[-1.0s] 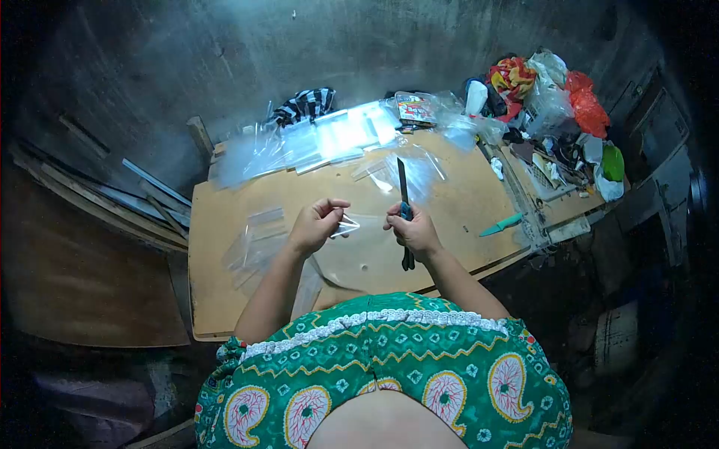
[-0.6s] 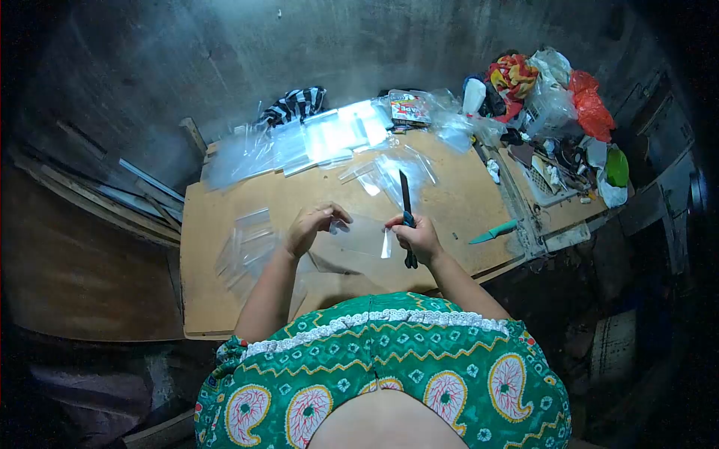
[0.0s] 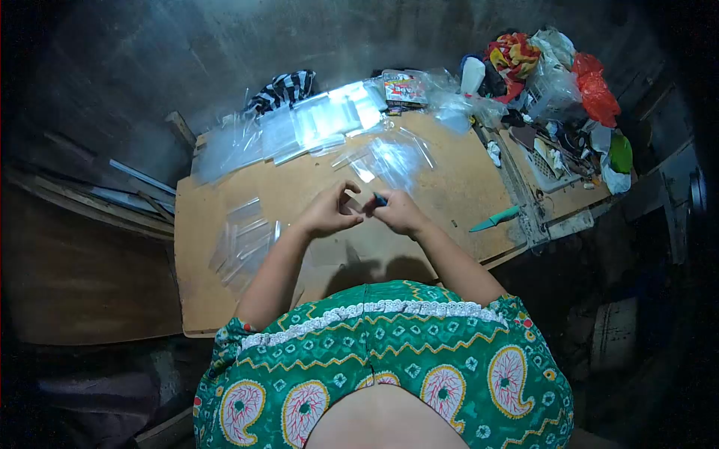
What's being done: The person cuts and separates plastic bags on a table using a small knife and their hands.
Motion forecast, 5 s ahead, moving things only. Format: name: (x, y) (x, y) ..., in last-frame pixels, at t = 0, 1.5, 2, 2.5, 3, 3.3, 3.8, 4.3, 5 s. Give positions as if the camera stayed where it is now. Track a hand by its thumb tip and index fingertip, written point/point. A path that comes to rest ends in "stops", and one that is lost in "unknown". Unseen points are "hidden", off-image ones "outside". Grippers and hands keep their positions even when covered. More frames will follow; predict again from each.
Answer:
blue utility knife: (381, 201) (376, 209) (382, 212) (411, 232) (395, 226) (396, 218) (376, 204) (399, 194) (393, 205)
clear plastic bag: (354, 230) (360, 235) (347, 237) (348, 221) (353, 218) (354, 216) (355, 223) (350, 231) (366, 219)
left hand: (356, 219)/(358, 197) (351, 214)/(344, 211) (366, 221)/(365, 218) (371, 221)/(373, 203) (377, 221)/(374, 200) (376, 222)/(372, 199) (354, 217)/(339, 199) (348, 208)/(347, 205) (348, 208)/(353, 204)
right hand: (369, 211)/(368, 209) (381, 214)/(382, 210) (386, 221)/(371, 199) (411, 245)/(415, 224) (400, 232)/(401, 225) (401, 224)/(404, 219) (377, 216)/(384, 206) (388, 199)/(398, 195) (381, 211)/(379, 206)

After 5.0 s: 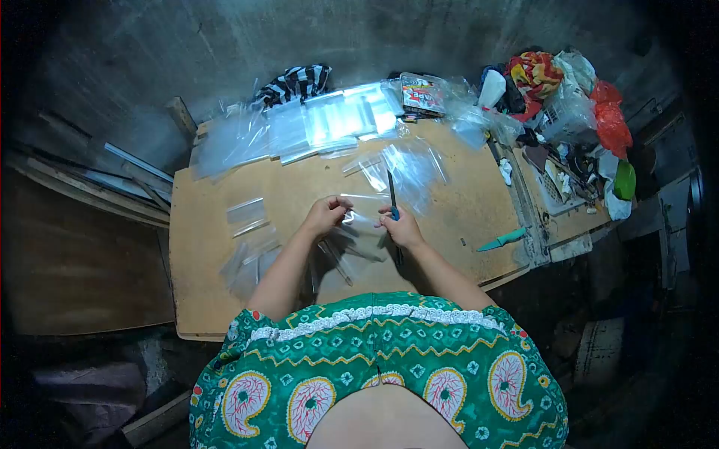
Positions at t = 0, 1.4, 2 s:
clear plastic bag: (364, 222) (376, 235) (377, 235)
left hand: (346, 208)/(352, 205) (364, 230)/(367, 224) (367, 219)/(364, 223)
right hand: (381, 216)/(379, 211) (387, 214)/(392, 218) (388, 214)/(394, 216)

